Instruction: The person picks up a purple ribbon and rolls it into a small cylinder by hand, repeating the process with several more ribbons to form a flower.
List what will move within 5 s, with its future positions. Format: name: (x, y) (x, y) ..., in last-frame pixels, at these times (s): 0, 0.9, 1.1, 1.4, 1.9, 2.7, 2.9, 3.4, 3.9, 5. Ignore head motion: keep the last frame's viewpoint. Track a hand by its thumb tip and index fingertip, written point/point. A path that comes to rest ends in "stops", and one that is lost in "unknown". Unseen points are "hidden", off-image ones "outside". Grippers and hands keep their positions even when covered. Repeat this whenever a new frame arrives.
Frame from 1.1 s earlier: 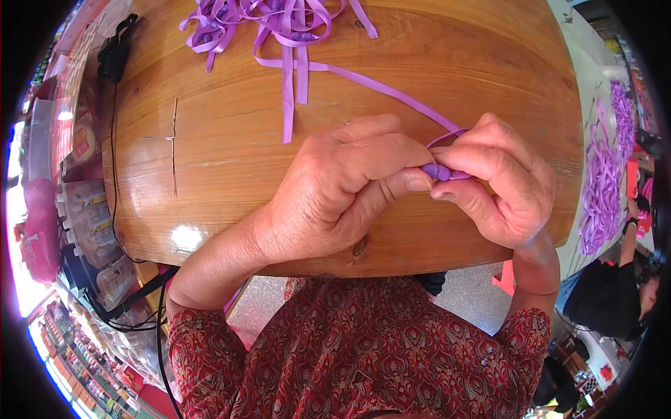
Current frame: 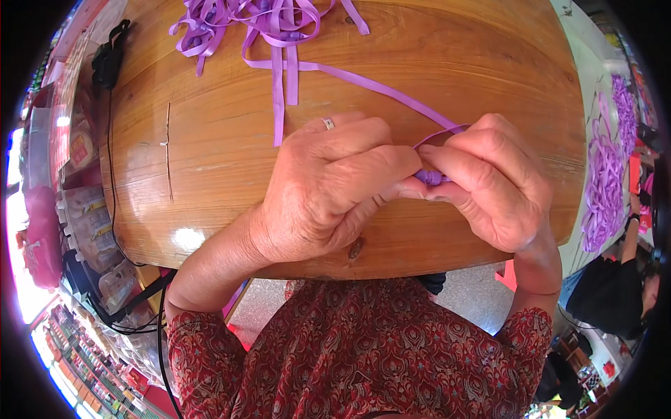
purple ribbon with a small purple clasp: (430, 178) (426, 218) (427, 202) (426, 170) (420, 157) (421, 163) (425, 179) (420, 174) (421, 175) (416, 180)
left hand: (410, 193)/(413, 169) (386, 231)/(404, 211) (399, 229)/(411, 198) (412, 199)/(407, 165) (408, 177)/(412, 151) (406, 172)/(407, 158) (411, 191)/(409, 173) (415, 189)/(409, 170) (410, 189)/(403, 174) (413, 198)/(408, 173)
right hand: (430, 190)/(435, 153) (419, 252)/(435, 223) (422, 220)/(426, 217) (460, 178)/(437, 190) (449, 161)/(438, 152) (425, 179)/(429, 139) (424, 188)/(430, 152) (426, 179)/(431, 146) (422, 179)/(431, 148) (423, 187)/(430, 160)

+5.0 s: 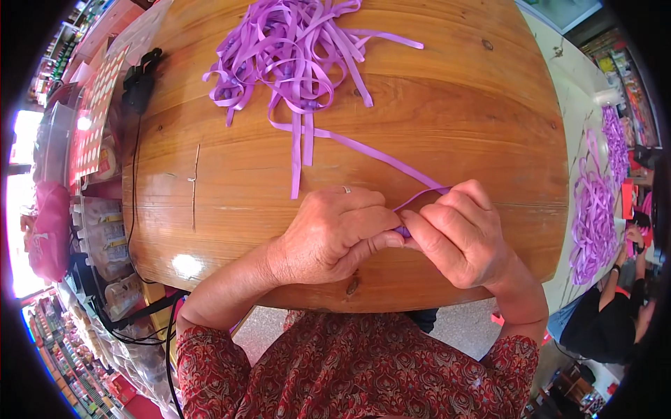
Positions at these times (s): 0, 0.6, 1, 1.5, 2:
purple ribbon with a small purple clasp: (403, 231) (405, 230) (404, 226) (403, 233) (388, 225)
left hand: (399, 245)/(396, 226) (394, 247)/(395, 226) (394, 236)/(394, 216) (398, 246)/(395, 227) (386, 232)/(385, 223)

